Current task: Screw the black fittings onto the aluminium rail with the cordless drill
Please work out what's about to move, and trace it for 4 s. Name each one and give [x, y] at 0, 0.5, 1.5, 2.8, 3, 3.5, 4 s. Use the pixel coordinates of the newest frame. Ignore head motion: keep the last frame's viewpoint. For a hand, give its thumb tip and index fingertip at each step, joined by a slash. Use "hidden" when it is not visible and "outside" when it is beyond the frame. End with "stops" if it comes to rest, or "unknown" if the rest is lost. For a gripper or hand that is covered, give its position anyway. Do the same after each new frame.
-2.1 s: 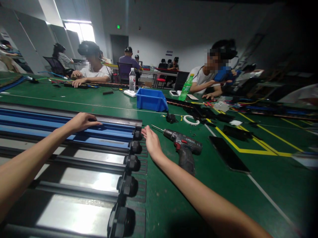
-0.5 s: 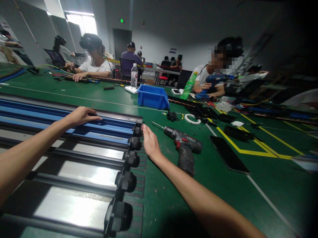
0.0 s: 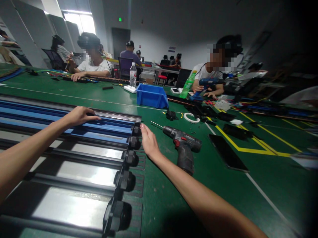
right hand: [143, 125]/[138, 124] [143, 125]/[138, 123] [141, 126]/[139, 123] [142, 128]/[139, 127] [115, 166]/[113, 163] outside/[77, 221] outside/[78, 222]

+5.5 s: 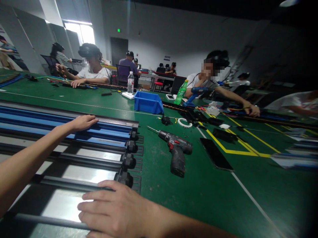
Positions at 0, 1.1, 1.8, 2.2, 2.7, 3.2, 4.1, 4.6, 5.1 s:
left hand: [99, 121]/[96, 123] [98, 121]/[96, 124] [98, 121]/[95, 124] [98, 122]/[95, 125] [98, 122]/[94, 125] [99, 122]/[95, 125] [99, 122]/[95, 126] [98, 150]/[95, 154] [98, 203]/[104, 191]
right hand: outside/[83, 219] outside/[80, 220] outside/[84, 220] [89, 233]/[83, 221] [89, 235]/[83, 222] [89, 234]/[84, 223] [85, 232]/[83, 224] [138, 185]/[136, 166] [125, 198]/[127, 182]

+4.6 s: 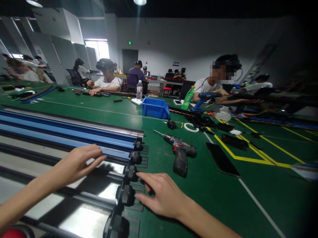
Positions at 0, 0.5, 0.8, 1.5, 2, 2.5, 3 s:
blue aluminium rail with black end fitting: [68, 141] [68, 141] [68, 141] [68, 141] [68, 141] [73, 140] [78, 142]
left hand: [102, 158]/[99, 161] [98, 211]/[105, 200] [100, 209]/[104, 205] unknown
right hand: [137, 198]/[136, 177] [124, 210]/[127, 192] [123, 210]/[126, 191] [121, 211]/[125, 185] [140, 163]/[139, 153] [134, 164]/[135, 153] [134, 165]/[134, 154]

